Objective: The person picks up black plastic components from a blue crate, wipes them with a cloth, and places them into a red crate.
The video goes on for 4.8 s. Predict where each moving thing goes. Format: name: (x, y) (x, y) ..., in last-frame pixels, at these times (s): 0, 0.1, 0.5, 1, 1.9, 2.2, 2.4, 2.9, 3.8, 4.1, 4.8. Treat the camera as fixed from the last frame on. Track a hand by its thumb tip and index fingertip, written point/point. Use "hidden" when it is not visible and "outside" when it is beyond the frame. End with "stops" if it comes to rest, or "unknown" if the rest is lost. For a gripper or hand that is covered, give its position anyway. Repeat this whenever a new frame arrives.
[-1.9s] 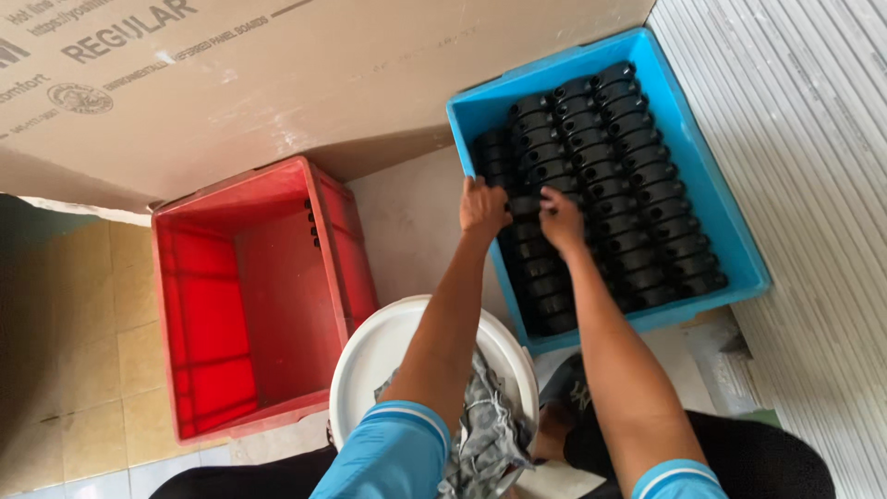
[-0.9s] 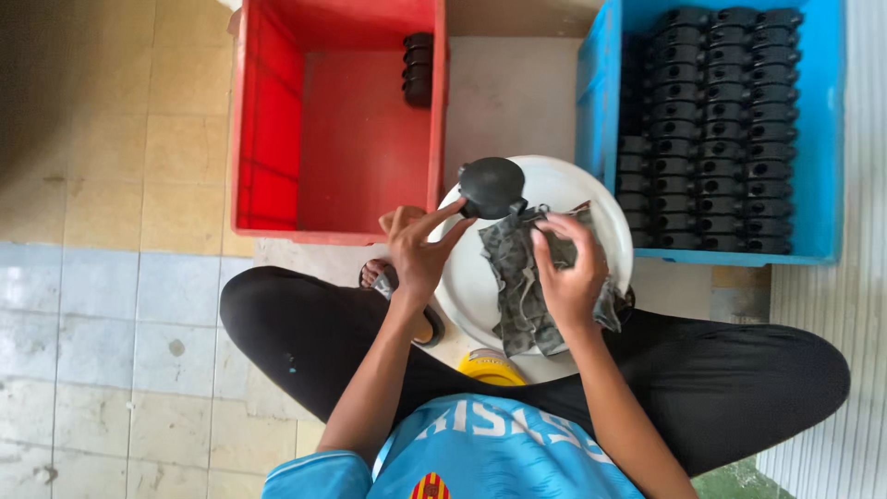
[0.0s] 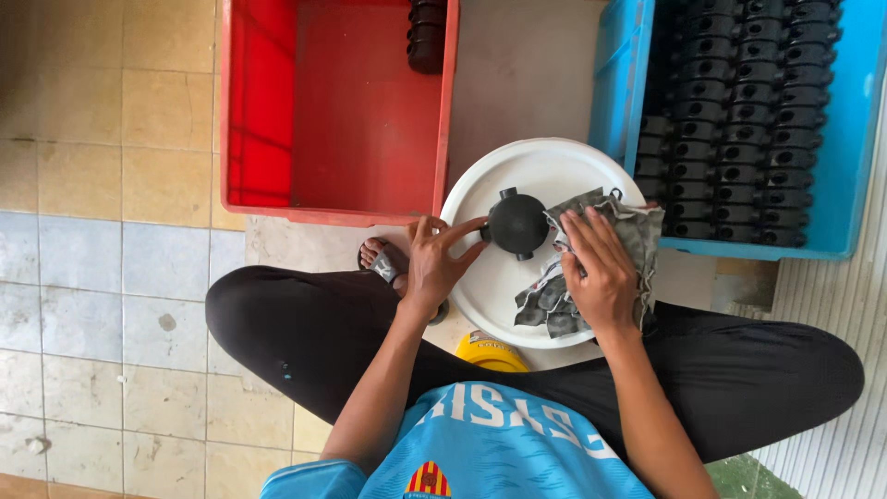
gray patterned cloth: (593, 266) (585, 265) (576, 265) (568, 260) (575, 263) (574, 256) (577, 268) (580, 273) (578, 255) (579, 258) (580, 262)
right hand: (568, 243)/(558, 217) (547, 248)/(539, 227) (520, 262)/(506, 233) (518, 240)/(502, 210) (512, 249)/(500, 220) (525, 229)/(515, 200) (510, 257)/(498, 226) (511, 287)/(503, 251) (519, 244)/(523, 196) (520, 251)/(520, 202) (524, 265)/(518, 223)

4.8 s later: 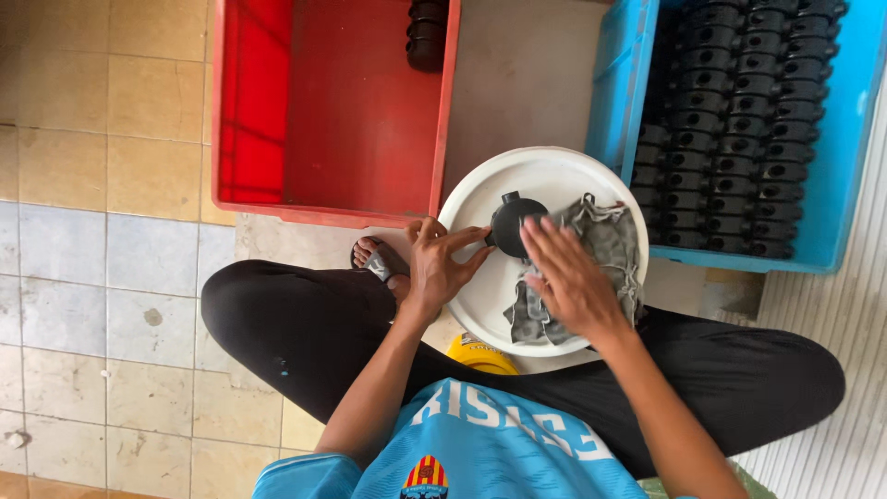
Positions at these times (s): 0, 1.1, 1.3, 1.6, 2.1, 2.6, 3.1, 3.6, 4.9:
black round plastic component: (518, 226) (521, 232) (521, 231) (518, 232) (517, 225) (514, 232) (508, 244) (504, 244) (517, 239)
left hand: (487, 248)/(487, 231) (493, 233)/(476, 250) (493, 243)/(477, 242) (494, 273)/(483, 223) (490, 244)/(488, 221) (487, 249)/(490, 227) stops
right hand: (521, 274)/(516, 232) (558, 259)/(581, 226) (572, 255)/(582, 225) (580, 240)/(581, 227) (516, 263)/(512, 229) (513, 278)/(499, 250) (518, 251)/(507, 220) (512, 259)/(506, 224) (518, 268)/(531, 217)

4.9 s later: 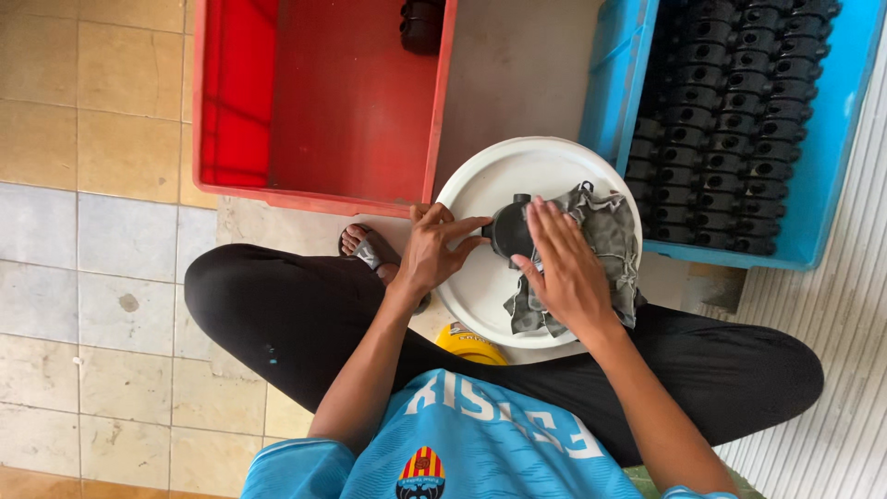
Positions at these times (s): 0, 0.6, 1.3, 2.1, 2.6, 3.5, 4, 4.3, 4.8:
black round plastic component: (511, 230) (511, 230) (519, 230) (513, 227) (476, 190) (398, 53) (418, 58) stops
gray patterned cloth: (577, 261) (577, 259) (578, 271) (577, 267) (591, 244) stops
left hand: (486, 238)/(488, 218) (487, 237)/(487, 218) (484, 240)/(486, 220) (480, 235)/(482, 216) (442, 209)/(432, 183) (379, 61)/(377, 62) (400, 65)/(398, 65) stops
right hand: (513, 260)/(527, 208) (505, 261)/(520, 209) (497, 304)/(512, 252) (480, 318)/(494, 265) (521, 265)/(538, 200) (399, 77)/(425, 41) (413, 78)/(442, 50) (413, 86)/(437, 51) (417, 88)/(433, 48)

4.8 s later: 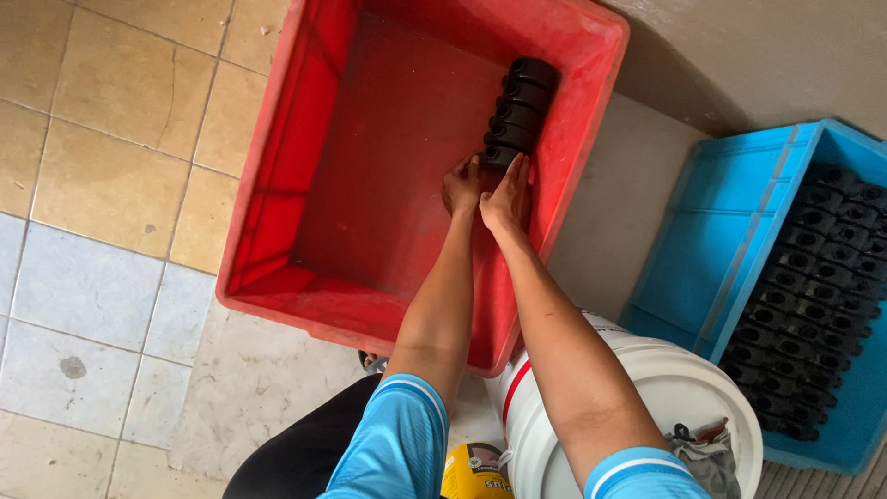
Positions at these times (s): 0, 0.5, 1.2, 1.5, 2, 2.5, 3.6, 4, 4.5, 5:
black round plastic component: (734, 300) (734, 300) (734, 300) (734, 300) (734, 300) (734, 300) (762, 307) (844, 316) outside (712, 444)
left hand: (476, 156)/(473, 154) (477, 155)/(476, 155) (471, 151)/(479, 160) (468, 149)/(473, 162) (445, 143)/(452, 146) (863, 273)/(859, 270) (762, 290)/(744, 286) (847, 317)/(819, 289) outside/(858, 439) (678, 485)/(665, 452)
right hand: (491, 193)/(520, 154) (490, 195)/(521, 154) (488, 198)/(523, 157) (486, 197)/(522, 156) (539, 188)/(532, 150) outside/(876, 301) (801, 334)/(810, 317) outside outside outside

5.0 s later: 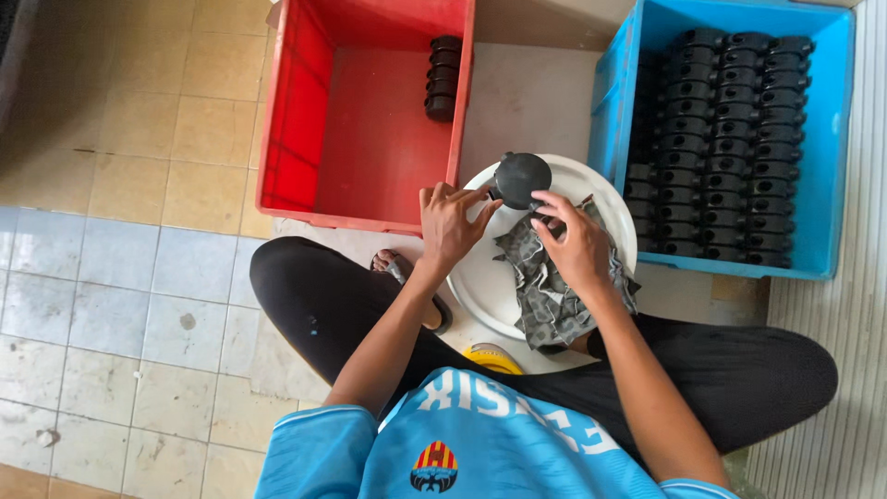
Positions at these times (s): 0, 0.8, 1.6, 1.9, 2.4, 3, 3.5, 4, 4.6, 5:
black round plastic component: (521, 180) (518, 188) (518, 186) (513, 196) (516, 205) (506, 209) (507, 205) (518, 200) stops
gray patterned cloth: (561, 280) (561, 280) (575, 273) (583, 268) (575, 260) (569, 255) (567, 255) (572, 266) (575, 274) (574, 274)
left hand: (498, 203)/(489, 189) (493, 214)/(490, 187) (493, 212)/(489, 191) (487, 217)/(483, 198) (494, 229)/(492, 210) stops
right hand: (533, 223)/(534, 195) (508, 253)/(524, 200) (510, 260)/(510, 235) (543, 260)/(536, 231) (527, 241)/(523, 214) (517, 232)/(508, 202) (511, 235)/(498, 208) (510, 246)/(496, 219) (516, 257)/(500, 230) (522, 262)/(508, 232)

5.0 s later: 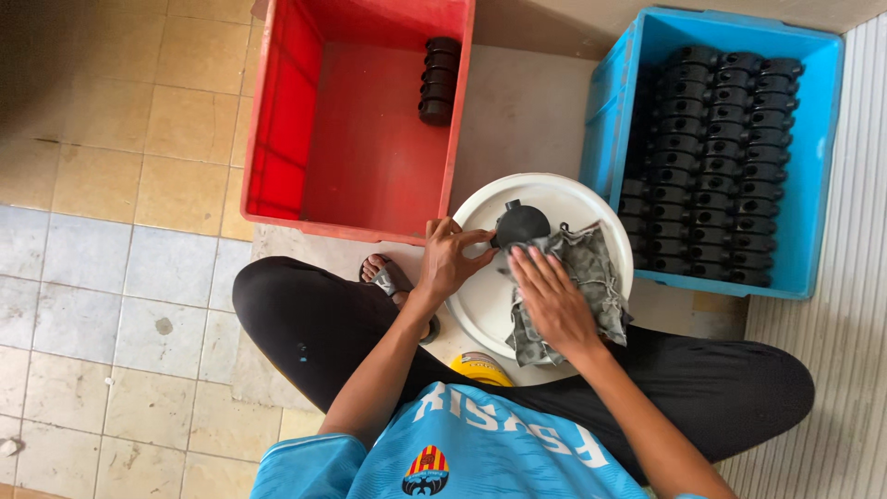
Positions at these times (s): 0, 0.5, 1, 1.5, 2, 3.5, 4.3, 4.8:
gray patterned cloth: (568, 294) (571, 293) (567, 278) (563, 273) (565, 284) (566, 292) (571, 296) (573, 296)
right hand: (520, 288)/(508, 259) (522, 293)/(521, 258) (516, 261)/(524, 221) (530, 246)/(523, 213) (532, 274)/(529, 239) (495, 287)/(494, 251) (508, 300)/(514, 262) (558, 286)/(548, 267)

